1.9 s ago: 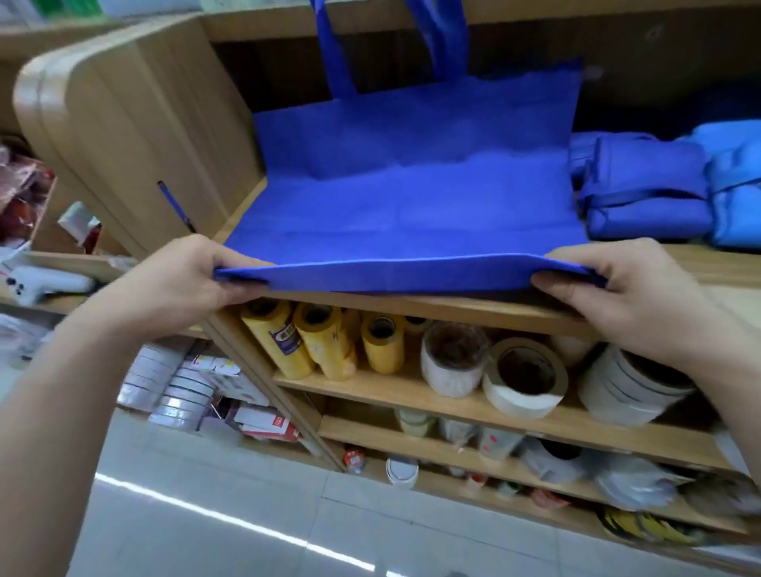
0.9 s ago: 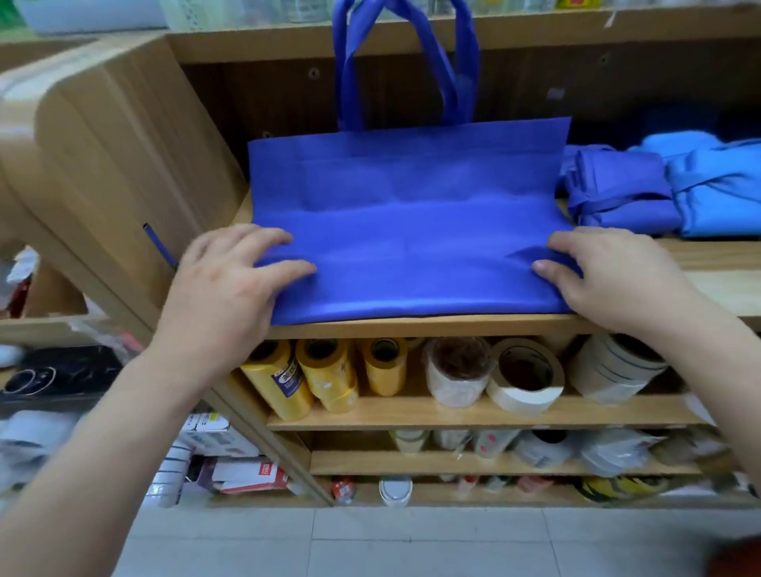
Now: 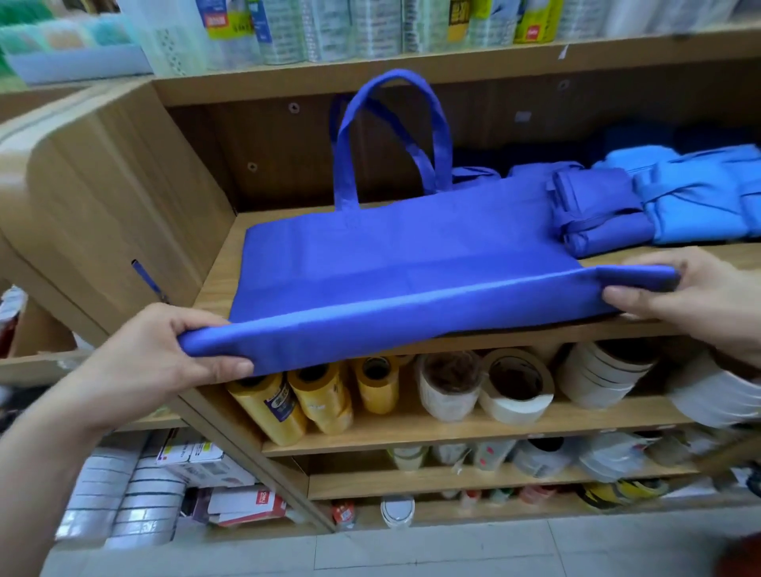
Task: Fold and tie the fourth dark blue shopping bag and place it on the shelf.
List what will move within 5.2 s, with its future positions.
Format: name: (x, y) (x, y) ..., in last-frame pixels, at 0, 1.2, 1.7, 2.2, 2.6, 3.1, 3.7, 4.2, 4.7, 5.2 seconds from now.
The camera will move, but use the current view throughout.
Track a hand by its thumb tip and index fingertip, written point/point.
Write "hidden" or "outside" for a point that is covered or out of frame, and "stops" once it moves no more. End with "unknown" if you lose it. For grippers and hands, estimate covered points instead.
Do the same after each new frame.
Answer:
dark blue shopping bag: (410, 271) (409, 274) (397, 265) (414, 283) (397, 295) (424, 295) (388, 314) (378, 341) (376, 233) (363, 251)
left hand: (240, 390)/(258, 351) (253, 346)/(291, 304) (242, 266)/(234, 255) (287, 293)/(300, 255) (350, 332)/(353, 289) (397, 262)/(386, 185) (370, 292)/(379, 269) (322, 383)/(364, 309) (359, 281)/(341, 265) (354, 297)/(377, 275)
right hand: (600, 298)/(584, 288) (539, 348)/(511, 272) (539, 258)/(549, 242) (529, 248)/(547, 205) (493, 253)/(544, 217) (515, 153)/(499, 12) (431, 298)/(400, 278) (430, 389)/(399, 303) (399, 257)/(450, 292) (386, 267)/(387, 245)

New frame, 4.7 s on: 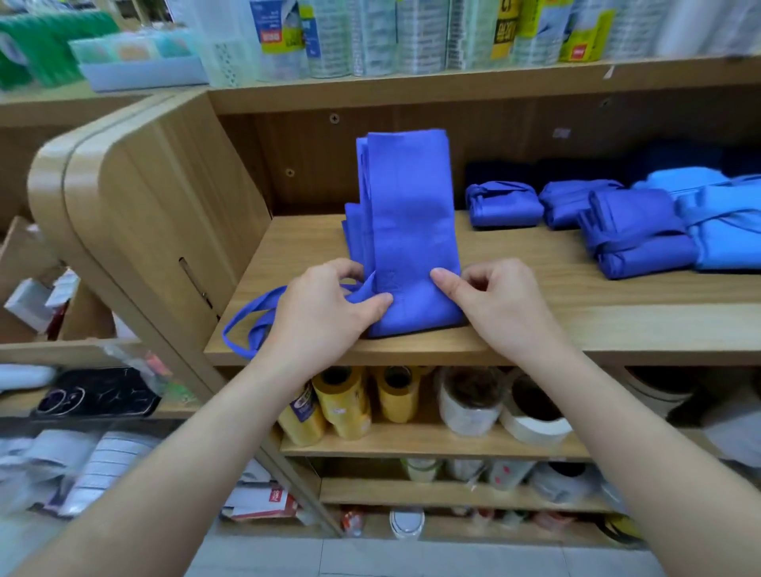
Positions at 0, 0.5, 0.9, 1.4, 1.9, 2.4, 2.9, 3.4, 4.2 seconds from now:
dark blue shopping bag: (410, 244) (395, 260) (407, 297) (404, 272) (414, 270) (419, 269) (473, 281) (503, 284) (512, 269)
left hand: (391, 289)/(372, 273) (384, 306)/(407, 284) (348, 380)/(406, 330) (386, 263)/(371, 279) (415, 271)/(393, 249) (410, 284)/(392, 255) (357, 334)/(346, 332) (325, 281)/(333, 260) (388, 378)/(356, 365)
right hand: (431, 268)/(481, 307) (416, 277)/(418, 256) (374, 250)/(387, 218) (424, 178)/(397, 217) (450, 226)/(435, 213) (404, 278)/(444, 249) (462, 281)/(482, 256) (492, 286)/(490, 251) (490, 267)/(496, 251)

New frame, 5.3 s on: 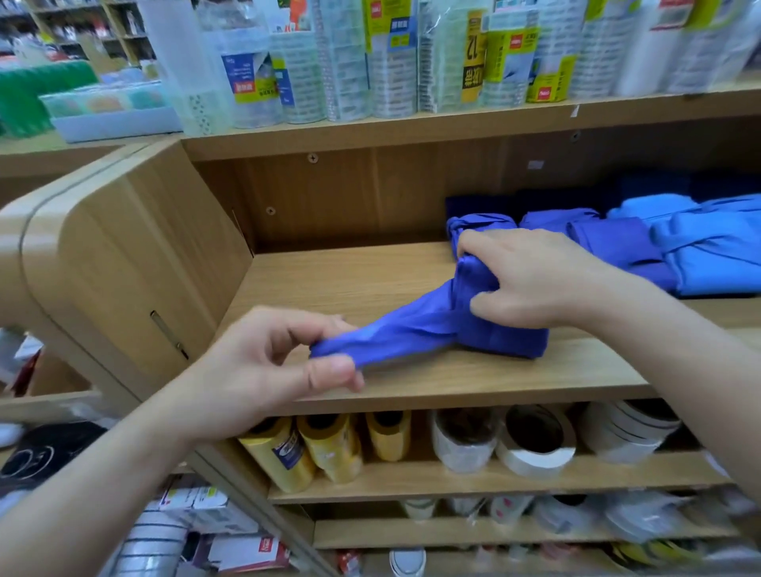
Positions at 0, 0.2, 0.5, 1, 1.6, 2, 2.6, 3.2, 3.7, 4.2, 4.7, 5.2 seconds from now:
dark blue shopping bag: (497, 312) (481, 342) (476, 349) (509, 353) (544, 347) (518, 295) (526, 330) (512, 300) (509, 279) (514, 318) (519, 290) (532, 286)
left hand: (357, 366)/(355, 378) (336, 258)/(394, 264) (365, 236)/(418, 231) (377, 357)/(368, 267) (454, 301)/(418, 319) (425, 258)/(442, 256) (474, 285)/(498, 260) (466, 323)/(458, 319) (481, 320)/(477, 312) (539, 332)/(515, 296) (506, 291)/(484, 263) (512, 307)/(536, 266)
right hand: (479, 293)/(475, 273) (440, 297)/(453, 279) (428, 327)/(380, 282) (452, 334)/(443, 340) (493, 318)/(456, 279) (517, 251)/(487, 254) (509, 298)/(475, 261) (508, 257)/(524, 237) (516, 238)/(550, 226) (553, 236)/(572, 292) (548, 266)/(528, 265) (596, 294)/(603, 229)

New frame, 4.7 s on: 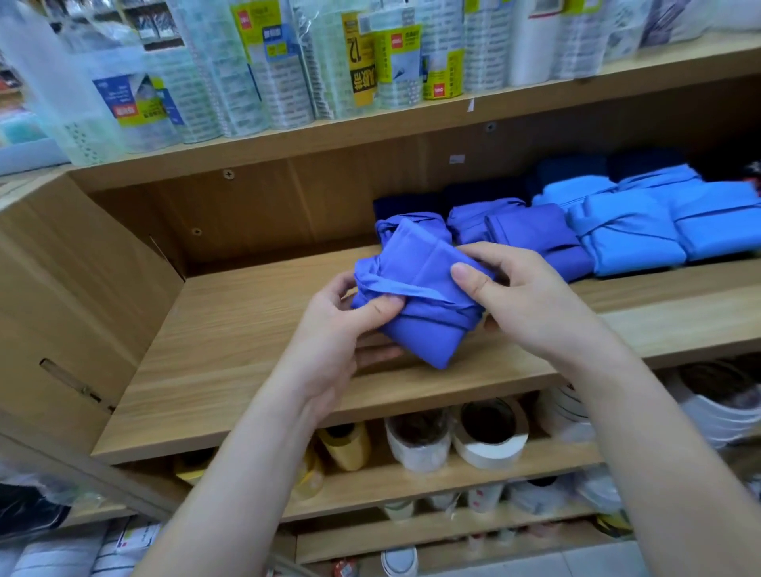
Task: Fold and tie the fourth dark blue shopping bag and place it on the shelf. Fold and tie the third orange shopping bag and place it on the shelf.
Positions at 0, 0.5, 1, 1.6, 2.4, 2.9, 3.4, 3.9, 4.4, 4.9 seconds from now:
dark blue shopping bag: (420, 294) (447, 286) (445, 272) stops
left hand: (405, 297)/(391, 269) (434, 307)/(453, 264) (459, 307)/(453, 253) (476, 325)/(484, 317) outside outside outside outside outside outside
right hand: (451, 266)/(433, 266) (514, 285)/(516, 219) (529, 296)/(515, 252) (680, 335)/(662, 298) outside outside outside outside outside outside

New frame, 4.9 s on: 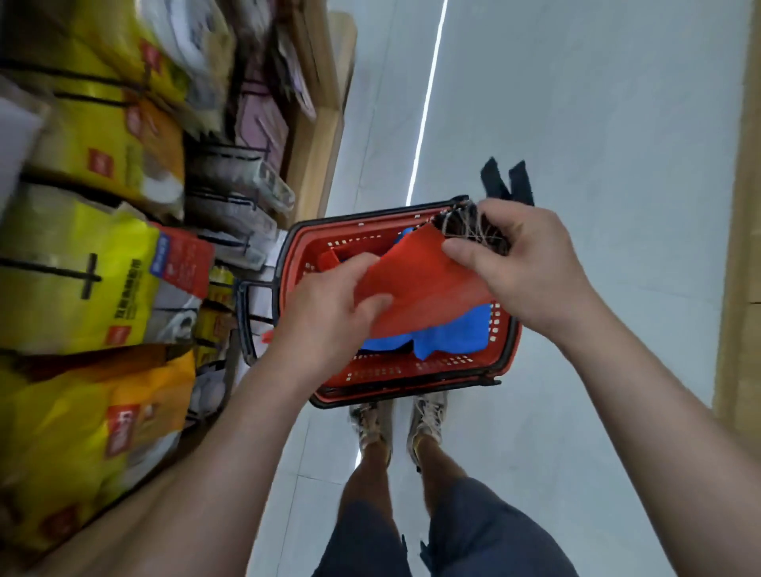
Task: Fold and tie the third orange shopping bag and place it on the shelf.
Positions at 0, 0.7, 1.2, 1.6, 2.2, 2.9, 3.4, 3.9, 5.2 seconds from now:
orange shopping bag with black patterned trim: (426, 280) outside hidden hidden hidden hidden hidden hidden hidden
right hand: (445, 239)/(444, 237) (427, 507)/(430, 466) unknown

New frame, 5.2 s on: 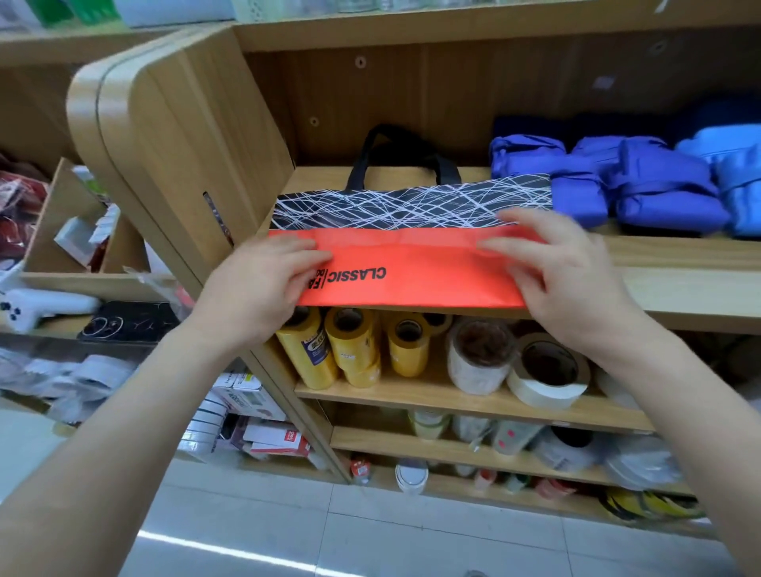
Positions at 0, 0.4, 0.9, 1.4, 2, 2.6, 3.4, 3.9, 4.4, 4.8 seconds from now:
orange shopping bag with black patterned trim: (410, 247) (412, 249) (413, 254) (418, 270) (444, 281) (419, 294) (423, 298) (407, 215) (409, 232) (417, 250)
left hand: (319, 274)/(325, 253) (273, 293)/(300, 266) (297, 252)/(255, 215) (318, 310)/(347, 267) (434, 278)/(406, 143) (397, 250)/(379, 218) (392, 327)/(398, 282) (378, 241)/(354, 281) (380, 259)/(391, 246) (401, 335)/(414, 262)
right hand: (505, 263)/(482, 243) (523, 302)/(501, 267) (526, 245)/(557, 227) (522, 253)/(561, 231) (479, 206)/(490, 56) (422, 263)/(426, 157) (420, 223)/(415, 260) (411, 186)/(425, 198) (381, 204)/(427, 131) (381, 189)/(396, 182)

